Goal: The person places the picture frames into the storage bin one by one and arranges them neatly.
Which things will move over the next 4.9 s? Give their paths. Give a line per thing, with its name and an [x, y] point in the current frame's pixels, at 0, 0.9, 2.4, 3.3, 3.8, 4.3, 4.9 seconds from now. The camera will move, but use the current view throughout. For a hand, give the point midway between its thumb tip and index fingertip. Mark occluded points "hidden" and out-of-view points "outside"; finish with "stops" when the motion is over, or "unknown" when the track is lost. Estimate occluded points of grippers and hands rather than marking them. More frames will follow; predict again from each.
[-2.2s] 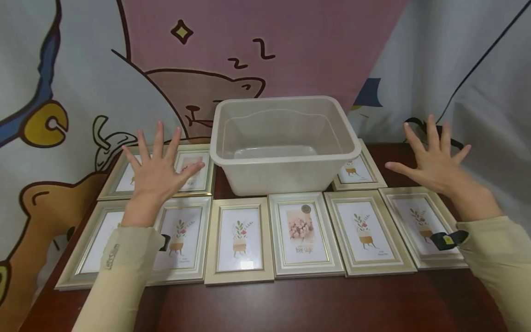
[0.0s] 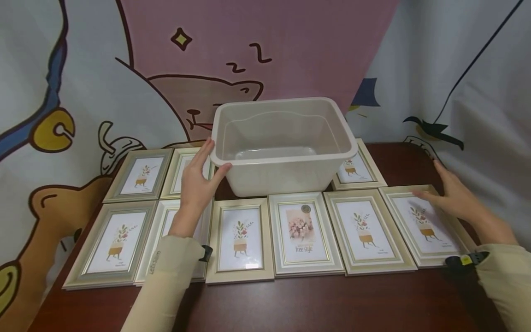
champagne gold picture frame: [426, 224] [426, 224] [436, 212] [443, 174] [442, 148] [441, 117] [433, 82]
right hand: [434, 176] [437, 186] [459, 164] [500, 132] unknown

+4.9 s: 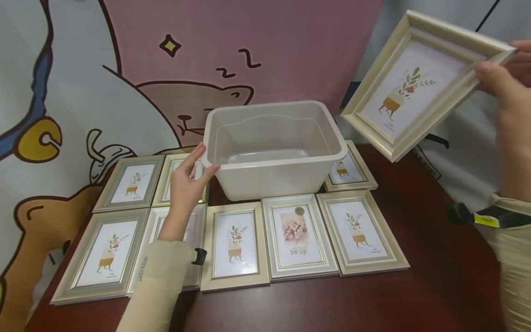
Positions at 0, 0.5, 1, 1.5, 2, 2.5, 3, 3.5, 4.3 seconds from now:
champagne gold picture frame: [415, 85] [377, 78] [341, 83] [324, 107] [318, 129] [316, 137] [315, 140] [322, 141] [322, 140]
right hand: [498, 53] [458, 45] [408, 56] [375, 87] [354, 116] [347, 129] [344, 136] [344, 140] [361, 149]

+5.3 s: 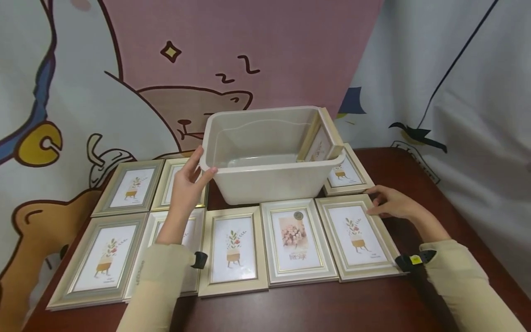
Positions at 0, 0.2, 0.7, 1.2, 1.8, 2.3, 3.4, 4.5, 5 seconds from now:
beige picture frame with white trim: [358, 236] [359, 235] [372, 231] [388, 207] [380, 132] [337, 89] [308, 146] stops
right hand: [373, 203] [376, 201] [402, 190] [442, 168] [466, 98] [405, 76] [331, 145] [355, 160] [320, 204]

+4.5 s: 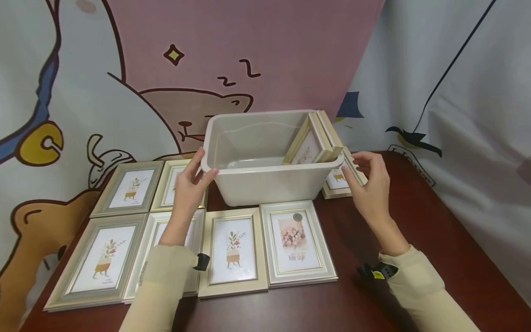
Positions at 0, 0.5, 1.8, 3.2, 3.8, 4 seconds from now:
white picture frame with pink flowers: [296, 242] [296, 242] [309, 230] [327, 94] [307, 123] [303, 133]
right hand: [353, 162] [318, 205] [339, 192] [391, 95] [345, 121] [335, 132]

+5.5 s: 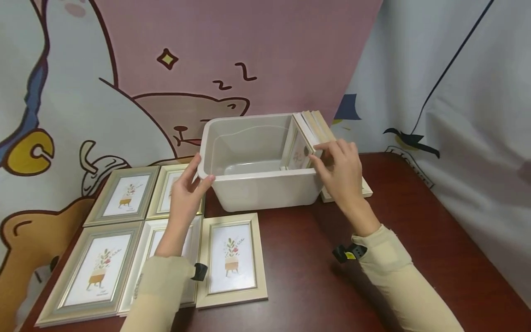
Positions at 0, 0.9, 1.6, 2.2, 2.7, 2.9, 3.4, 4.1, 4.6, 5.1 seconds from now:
cream picture frame with plant print: [339, 182] [339, 182] [340, 175] [346, 188] [358, 188] [365, 183] [375, 164] [398, 121] [397, 90] [349, 85]
right hand: [321, 151] [357, 144] [351, 157] [361, 167] [387, 161] [398, 157] [429, 142] [476, 105] [480, 81] [423, 81]

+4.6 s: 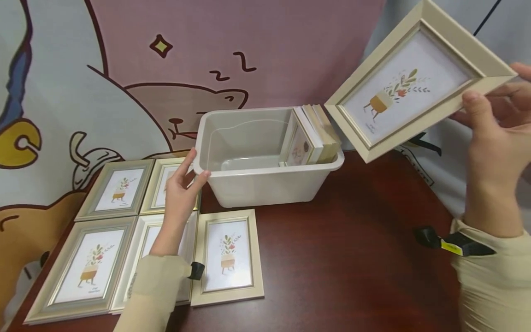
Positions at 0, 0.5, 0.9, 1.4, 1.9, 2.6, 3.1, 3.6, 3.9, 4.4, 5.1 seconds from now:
cream picture frame with plant print: [409, 84] [357, 78] [307, 99] [292, 136] [294, 146] [288, 148] stops
right hand: [492, 77] [434, 75] [360, 99] [322, 136] [311, 152] [308, 153] [276, 185] [259, 211] [255, 220] [259, 226] [267, 218]

